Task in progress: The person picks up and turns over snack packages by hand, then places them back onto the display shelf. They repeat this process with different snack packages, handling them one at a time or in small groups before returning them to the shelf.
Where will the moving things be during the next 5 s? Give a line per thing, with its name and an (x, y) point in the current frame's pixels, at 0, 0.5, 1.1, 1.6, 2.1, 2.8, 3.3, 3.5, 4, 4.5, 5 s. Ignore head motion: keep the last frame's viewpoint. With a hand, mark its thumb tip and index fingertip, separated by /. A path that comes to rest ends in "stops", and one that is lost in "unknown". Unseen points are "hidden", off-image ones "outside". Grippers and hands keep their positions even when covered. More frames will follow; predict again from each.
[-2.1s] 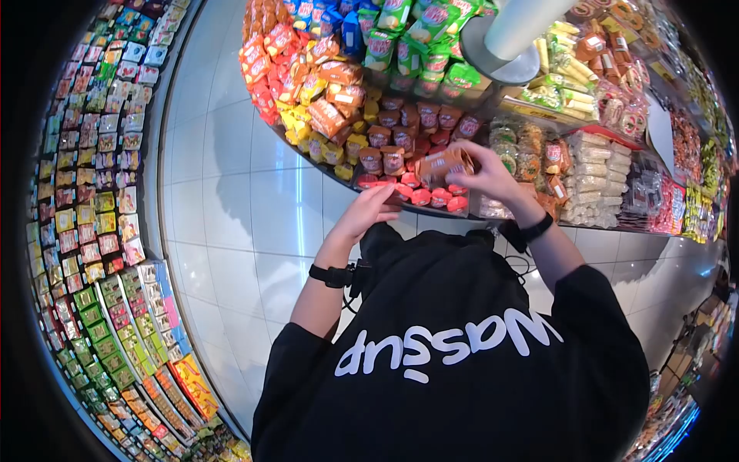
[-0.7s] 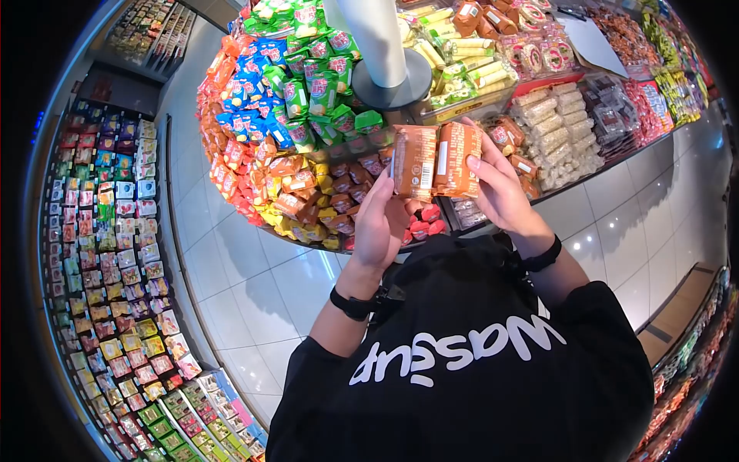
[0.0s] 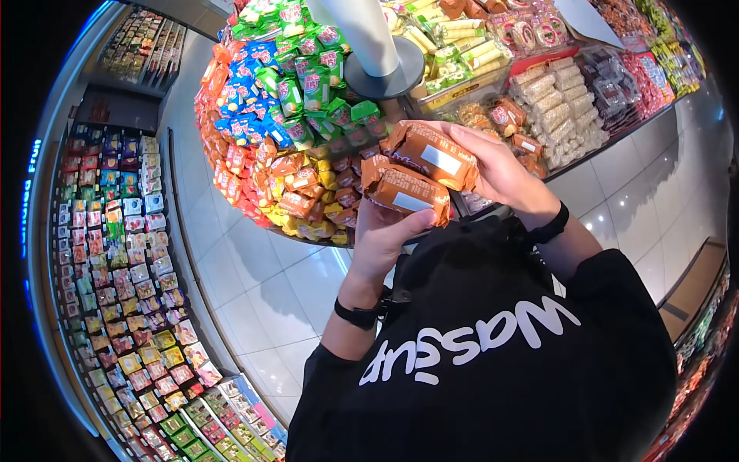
brown snack packet: (404, 192) (406, 189) (405, 183) (413, 187) (489, 136) (492, 139) (483, 147) stops
brown snack packet: (432, 155) (431, 154) (429, 151) (431, 165) (503, 132) (509, 133) (501, 141) stops
left hand: (430, 213)/(419, 173) (431, 208)/(418, 174) (417, 193)/(413, 169) (416, 184)/(427, 183) (418, 200)/(425, 193) (350, 208)/(358, 205) (368, 211)/(363, 208) (366, 211)/(351, 197) (374, 211)/(350, 187) (380, 210)/(359, 194) (368, 209)/(340, 198)
right hand: (452, 124)/(410, 127) (452, 123)/(413, 127) (435, 187)/(413, 137) (431, 196)/(417, 161) (496, 151)/(510, 127) (499, 143)/(514, 129) (488, 153)/(501, 131) (492, 149)/(501, 136) (495, 164)/(501, 156) (493, 171)/(497, 160) (486, 168)/(489, 158)

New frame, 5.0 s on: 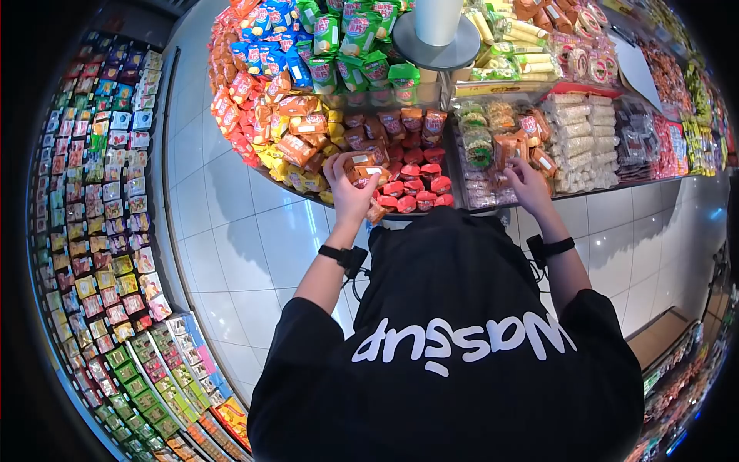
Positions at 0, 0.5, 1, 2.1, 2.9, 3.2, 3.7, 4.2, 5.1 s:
brown snack packet: (365, 157) (429, 144) (450, 149) (504, 107) (520, 107) stops
brown snack packet: (367, 174) (434, 200) (451, 202) (504, 122) (516, 126) stops
brown snack packet: (375, 210) hidden hidden (378, 212) (383, 196) (414, 189) (455, 157) (504, 167) (441, 426)
left hand: (375, 175)/(350, 156) (447, 228)/(380, 134) (433, 222)/(395, 131) (380, 198)/(360, 171) (365, 187)/(395, 170) (394, 180)/(419, 150) (452, 177)/(458, 164) (386, 155)/(369, 159) (377, 143)/(389, 137)
right hand: (506, 171)/(510, 162) (476, 245)/(480, 117) (479, 245)/(485, 126) (517, 103)/(522, 104) (467, 166)/(464, 141) (428, 217)/(419, 168) (455, 181)/(461, 145) (520, 168)/(501, 164) (475, 421)/(488, 440)

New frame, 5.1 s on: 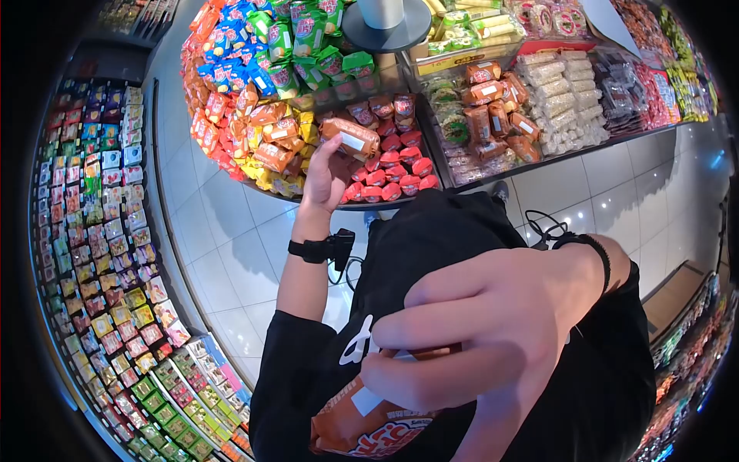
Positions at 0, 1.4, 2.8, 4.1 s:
brown snack packet: (375, 416) (412, 156) (424, 169) (511, 89)
brown snack packet: (350, 137) (371, 111) (406, 124) (516, 68)
left hand: (335, 134)/(350, 126) (323, 128)/(347, 104) (377, 128)/(384, 111) (356, 160)/(347, 154)
right hand: (421, 413)/(432, 438) (438, 185)/(431, 138) (435, 191)/(421, 119) (518, 111)/(532, 86)

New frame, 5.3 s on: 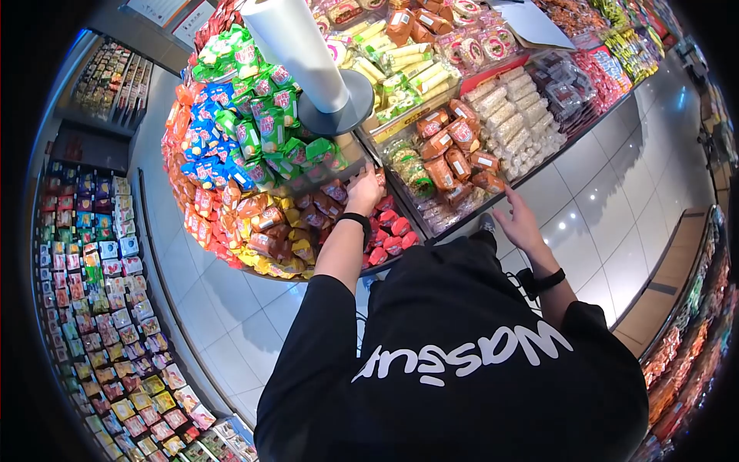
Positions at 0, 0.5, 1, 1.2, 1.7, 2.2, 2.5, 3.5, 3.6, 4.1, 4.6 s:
brown snack packet: hidden (377, 179) (389, 229) (392, 230) (399, 239) (435, 187) (428, 193) (463, 202) (466, 187) (463, 136) (463, 136)
brown snack packet: hidden hidden (397, 203) (397, 203) (392, 223) (388, 241) (386, 242) (427, 204) (418, 183) (410, 150) (410, 148)
left hand: (381, 189)/(371, 169) (376, 189)/(370, 171) (388, 252)/(365, 211) (395, 261)/(361, 218) (398, 271)/(365, 227) (379, 263)/(362, 243) (378, 264)/(359, 241) (425, 208)/(421, 194) (410, 181)/(409, 177) (402, 150)/(404, 152) (380, 179)/(365, 177)
right hand: (496, 212)/(506, 185) (485, 214)/(491, 185) (434, 253)/(425, 202) (426, 261)/(417, 198) (424, 269)/(417, 215) (453, 202)/(431, 180) (448, 204)/(426, 188) (474, 201)/(468, 201) (475, 185)/(472, 186) (442, 134)/(436, 138) (447, 176)/(441, 176)

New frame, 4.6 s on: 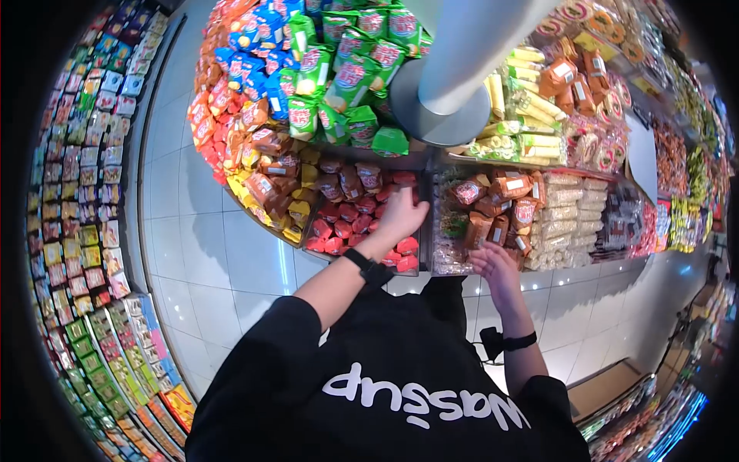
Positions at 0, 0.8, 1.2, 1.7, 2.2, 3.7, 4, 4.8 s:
brown snack packet: hidden hidden hidden (394, 214) (389, 299) (397, 288) (400, 281) (419, 274)
brown snack packet: hidden hidden hidden hidden hidden (378, 314) (382, 307) (401, 317)
left hand: (426, 203)/(411, 187) (383, 175)/(357, 166) (382, 177)/(358, 167) (389, 221)/(378, 195) (368, 307)/(379, 265) (366, 292)/(386, 260) (368, 285)/(390, 254) (374, 306)/(392, 266)
right hand: (490, 251)/(483, 243) (469, 266)/(460, 261) (466, 273)/(457, 268) (462, 275)/(457, 266) (398, 339)/(417, 296) (407, 324)/(429, 276) (410, 320)/(435, 267) (425, 316)/(449, 266)

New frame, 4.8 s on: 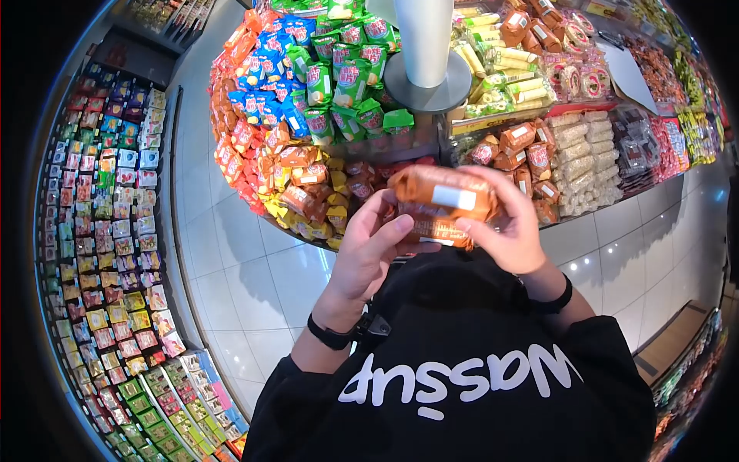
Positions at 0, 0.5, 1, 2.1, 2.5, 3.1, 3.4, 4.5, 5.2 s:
brown snack packet: (443, 192) (464, 173) (449, 188) (549, 128) (550, 130) (557, 135) stops
brown snack packet: (436, 229) (425, 240) (443, 241) (511, 218) (496, 210) (509, 146) (518, 145) (494, 147) (494, 147)
left hand: (407, 215)/(417, 188) (404, 208)/(403, 180) (414, 212)/(408, 185) (422, 212)/(428, 207) (420, 213)/(423, 206) (457, 140)/(467, 145) (465, 140)/(466, 142) (372, 192)/(376, 170) (371, 199)/(384, 175)
right hand: (459, 224)/(463, 171) (483, 193)/(483, 156) (462, 209)/(465, 161) (552, 135)/(550, 143) (553, 144)/(559, 141) (598, 274)/(553, 225) unknown

